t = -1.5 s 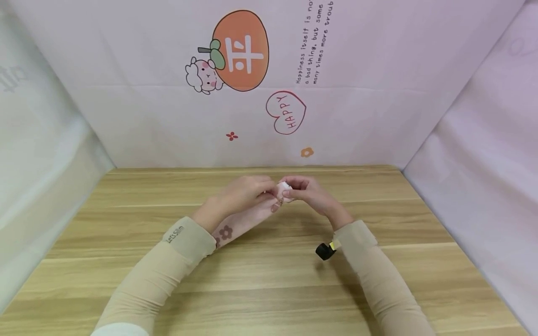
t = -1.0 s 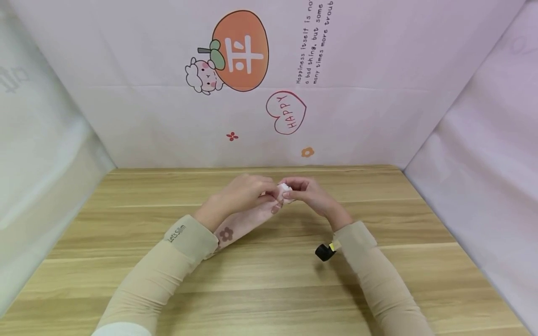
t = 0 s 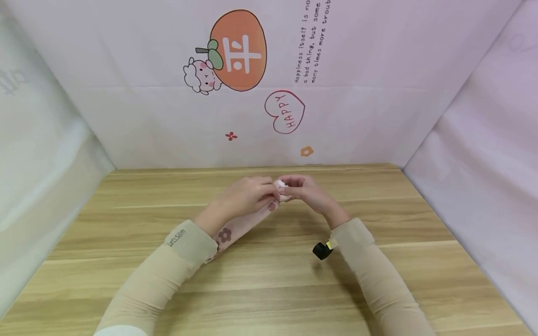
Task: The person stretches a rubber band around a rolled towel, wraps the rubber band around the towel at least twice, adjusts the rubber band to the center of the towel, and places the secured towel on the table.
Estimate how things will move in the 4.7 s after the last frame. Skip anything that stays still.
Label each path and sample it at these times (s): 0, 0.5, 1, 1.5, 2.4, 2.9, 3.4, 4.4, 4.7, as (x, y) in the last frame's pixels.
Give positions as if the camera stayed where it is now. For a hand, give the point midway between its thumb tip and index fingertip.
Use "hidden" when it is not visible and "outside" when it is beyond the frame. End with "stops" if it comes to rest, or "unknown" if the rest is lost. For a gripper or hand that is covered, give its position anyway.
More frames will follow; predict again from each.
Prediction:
rolled pink towel with flower pattern: (248, 221) (248, 222) (248, 223) (250, 223) (252, 219) (251, 219) (251, 217) (254, 205) (253, 206)
thin brown rubber band: (278, 199) (278, 201) (277, 202) (275, 201) (268, 205) (269, 204) (271, 201) stops
left hand: (283, 199) (283, 203) (278, 203) (275, 204) (266, 206) (268, 205) (272, 202) (267, 205) (266, 202)

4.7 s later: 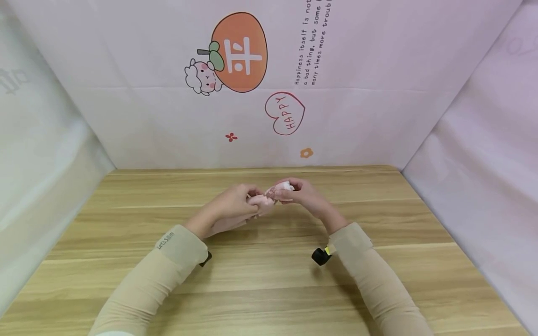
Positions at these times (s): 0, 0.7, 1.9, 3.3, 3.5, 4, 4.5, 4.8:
rolled pink towel with flower pattern: (253, 206) (257, 212) (252, 219) (253, 220) stops
left hand: (266, 203) (276, 198) (272, 200) (278, 200) (276, 202) (274, 203) (272, 205) (270, 206)
right hand: (280, 191) (284, 189) (282, 187) (284, 185) (284, 186) (284, 186) (287, 187) (290, 186)

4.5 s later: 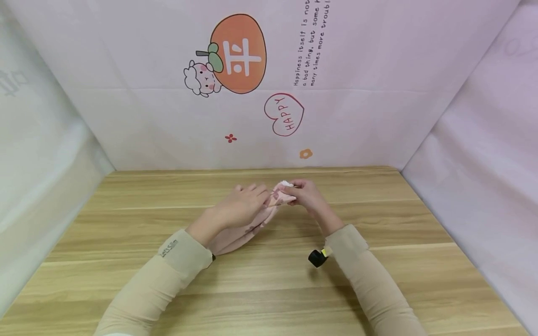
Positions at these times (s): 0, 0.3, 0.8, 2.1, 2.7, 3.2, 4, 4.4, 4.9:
rolled pink towel with flower pattern: (254, 224) (256, 222) (255, 221) (255, 205) (254, 207) (255, 206) (260, 209) (260, 212) (257, 217)
thin brown rubber band: (271, 205) (270, 207) (269, 205) (270, 196) (271, 195) (273, 195) (278, 196) (278, 199) (276, 202)
left hand: (271, 206) (270, 207) (268, 206) (265, 204) (262, 200) (262, 198) (280, 195) (280, 197) (276, 202)

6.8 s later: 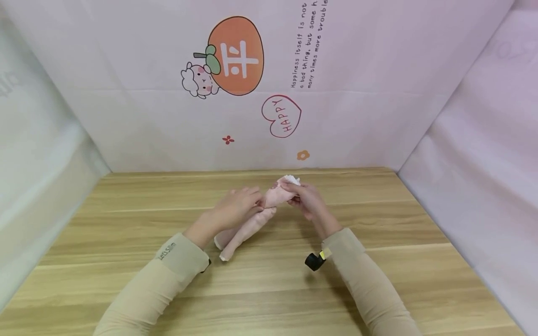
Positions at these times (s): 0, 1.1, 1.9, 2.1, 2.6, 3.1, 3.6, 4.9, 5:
rolled pink towel with flower pattern: (259, 217) (257, 201) (256, 207) (256, 208) (257, 211) (258, 212) (258, 213) (263, 215) (264, 215)
thin brown rubber band: (268, 207) (265, 195) (266, 198) (268, 198) (269, 202) (271, 204) stops
left hand: (267, 209) (263, 202) (261, 204) (263, 199) (273, 201) (275, 202) (271, 204) (266, 210) (266, 211)
right hand: (289, 187) (288, 188) (281, 196) (281, 195) (280, 194) (282, 195) (281, 194) (290, 192) (291, 192)

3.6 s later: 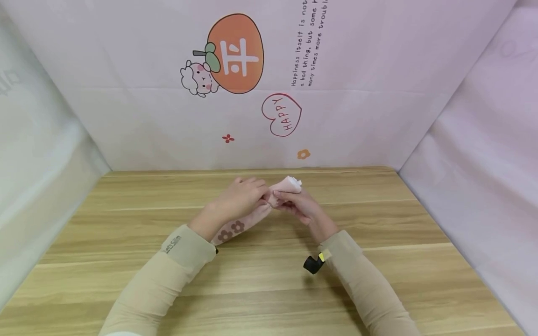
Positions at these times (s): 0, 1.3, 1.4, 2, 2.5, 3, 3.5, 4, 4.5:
rolled pink towel with flower pattern: (258, 213) (263, 214) (263, 215) (262, 208) (261, 203) (258, 200) (258, 202) (259, 203) (260, 207)
thin brown rubber band: (270, 203) (269, 207) (269, 207) (267, 201) (265, 198) (263, 195) (265, 195) (266, 197) (268, 199)
left hand: (271, 204) (266, 210) (266, 211) (269, 199) (264, 206) (260, 201) (261, 202) (263, 195) (271, 198)

